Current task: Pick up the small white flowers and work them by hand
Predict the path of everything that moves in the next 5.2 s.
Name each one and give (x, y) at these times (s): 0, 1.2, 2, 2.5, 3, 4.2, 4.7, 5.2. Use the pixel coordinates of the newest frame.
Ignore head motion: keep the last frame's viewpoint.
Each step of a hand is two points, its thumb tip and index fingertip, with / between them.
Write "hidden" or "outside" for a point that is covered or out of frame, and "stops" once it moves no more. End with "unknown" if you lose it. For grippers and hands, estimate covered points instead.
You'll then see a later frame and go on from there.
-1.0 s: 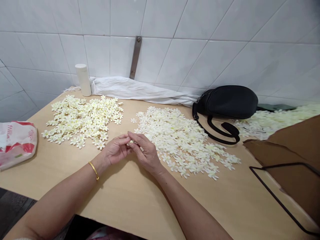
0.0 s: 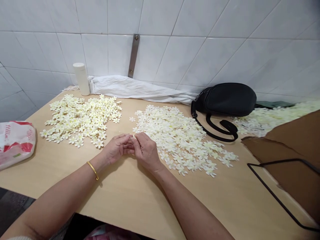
small white flower: (133, 137) (131, 137) (132, 138) (126, 134) (130, 138) (129, 136) (129, 137) (128, 141)
left hand: (131, 135)/(133, 138) (130, 136)/(127, 137) (132, 139)/(129, 140) (126, 132)/(121, 134) (128, 136)/(124, 136) (130, 134)/(130, 139) stops
right hand: (134, 139)/(132, 144) (130, 141)/(130, 132) (132, 141)/(127, 139) (138, 138)/(133, 134) (136, 135)/(132, 133) (132, 139)/(129, 140) (134, 139)/(131, 145) (132, 141)/(131, 147)

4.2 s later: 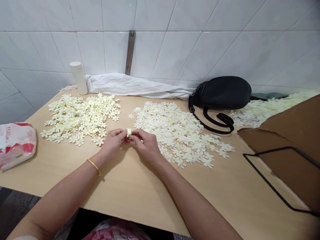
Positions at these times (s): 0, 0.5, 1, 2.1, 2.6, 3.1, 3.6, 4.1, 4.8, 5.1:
small white flower: (129, 133) (129, 134) (128, 137) (130, 136) (129, 135) (131, 135) (129, 132) (130, 134) (124, 128) (122, 128)
left hand: (130, 131)/(130, 136) (128, 128)/(130, 137) (130, 130)/(129, 138) (130, 135)/(130, 139) (130, 139)/(129, 139) (133, 141)/(131, 141) (131, 138)/(131, 140) (130, 137)/(130, 139) (124, 132)/(122, 134) (123, 131)/(121, 133)
right hand: (132, 136)/(129, 137) (133, 136)/(131, 141) (132, 138)/(131, 144) (133, 136)/(132, 142) (133, 135)/(132, 142) (133, 135)/(133, 142) (132, 136)/(127, 141) (135, 140)/(130, 140) (137, 132)/(137, 137) (139, 141)/(135, 143)

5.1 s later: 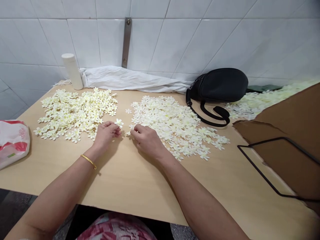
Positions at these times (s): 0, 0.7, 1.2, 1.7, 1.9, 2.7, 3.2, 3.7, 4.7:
small white flower: (119, 123) (121, 126) (129, 130) (128, 132) (129, 132) (128, 131) (128, 132) (129, 132) (127, 130)
left hand: (120, 127)/(118, 129) (122, 129)/(121, 131) (130, 131)/(129, 133) (129, 129)/(129, 135) (128, 126)/(128, 135) (129, 127)/(127, 134) (129, 128)/(127, 133) (127, 135)/(126, 132) (128, 130)/(126, 131)
right hand: (136, 136)/(133, 139) (133, 133)/(127, 130) (134, 131)/(128, 134) (132, 134)/(129, 138) (133, 134)/(130, 139) (132, 132)/(130, 139) (132, 131)/(130, 139) (133, 131)/(132, 139) (133, 132)/(127, 132)

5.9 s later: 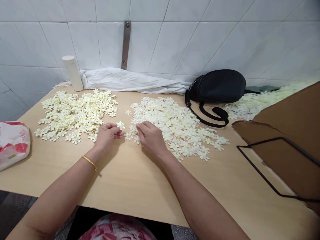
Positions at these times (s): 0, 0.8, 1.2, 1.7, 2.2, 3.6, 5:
small white flower: (121, 125) (127, 130) (129, 131) (128, 130) (128, 132) stops
left hand: (121, 128)/(118, 128) (130, 133)/(127, 133) (132, 132)/(129, 134) (130, 132)/(130, 133) (129, 132)/(128, 134) (129, 128)/(127, 133) (126, 134)/(126, 135)
right hand: (139, 129)/(134, 131) (130, 131)/(127, 132) (130, 130)/(131, 132) (132, 132)/(126, 134) stops

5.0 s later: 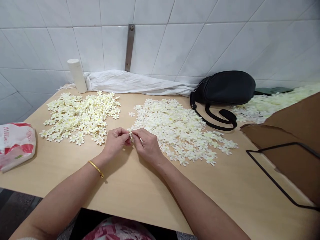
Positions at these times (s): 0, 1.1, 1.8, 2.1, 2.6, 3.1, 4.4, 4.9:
small white flower: (131, 135) (134, 153) stops
left hand: (130, 136)/(130, 137) (130, 129)/(129, 136) (132, 136)/(130, 140) (136, 136)/(132, 141) (136, 139)/(132, 141) (136, 136)/(134, 136) stops
right hand: (134, 135)/(129, 137) (137, 138)/(129, 138) (136, 134)/(133, 139) (136, 133)/(136, 138) (134, 132)/(135, 136) (135, 129)/(141, 139) (135, 136)/(128, 137) (136, 135)/(130, 141)

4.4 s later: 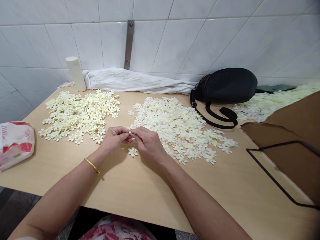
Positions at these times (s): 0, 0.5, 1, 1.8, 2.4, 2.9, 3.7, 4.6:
small white flower: (133, 152) (133, 152) (133, 152) (133, 152) (133, 152) (130, 149) (132, 129) (134, 129)
left hand: (133, 135)/(132, 135) (132, 135)/(131, 137) (131, 136)/(130, 138) (124, 130)/(123, 134) (121, 120)/(122, 123) (131, 133)/(132, 137) (132, 129)/(132, 131) (134, 128)/(135, 135)
right hand: (134, 134)/(127, 136) (134, 133)/(129, 139) (134, 134)/(131, 140) (150, 124)/(146, 125) (141, 135)/(139, 139) (132, 152)/(132, 154) (134, 134)/(130, 128) (137, 130)/(137, 138)

